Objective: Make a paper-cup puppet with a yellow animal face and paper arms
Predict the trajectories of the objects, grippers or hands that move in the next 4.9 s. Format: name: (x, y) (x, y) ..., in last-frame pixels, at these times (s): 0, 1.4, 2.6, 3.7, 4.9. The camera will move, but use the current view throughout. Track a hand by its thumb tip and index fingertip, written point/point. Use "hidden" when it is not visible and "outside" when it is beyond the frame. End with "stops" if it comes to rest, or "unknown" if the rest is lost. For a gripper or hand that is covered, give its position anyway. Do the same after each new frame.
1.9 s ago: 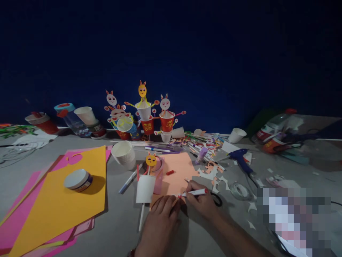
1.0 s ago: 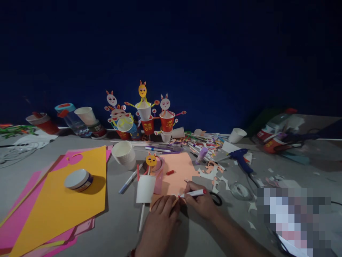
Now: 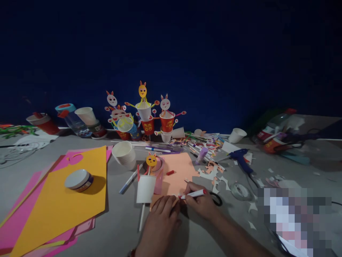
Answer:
white marker with red ends: (194, 194) (194, 194) (194, 193) (194, 192) (196, 203)
left hand: (172, 217)/(180, 203) (171, 217)/(179, 203) (173, 218)/(180, 202) (172, 217)/(181, 203) (166, 210)/(176, 199)
right hand: (186, 195)/(188, 199) (186, 194)/(188, 199) (187, 195)/(189, 199) (187, 193)/(190, 197) (197, 198)/(184, 192)

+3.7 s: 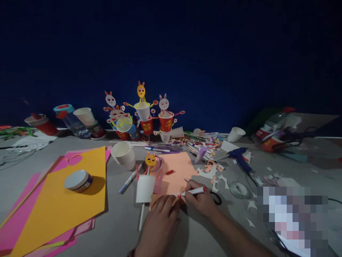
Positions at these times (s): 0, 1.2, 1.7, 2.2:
white marker with red ends: (194, 191) (196, 202) (199, 219) (199, 219)
left hand: (172, 216)/(181, 202) (166, 209)/(176, 198) unknown
right hand: (187, 192)/(189, 197) (197, 197)/(184, 191) (181, 195)/(177, 194) (183, 196)/(178, 196)

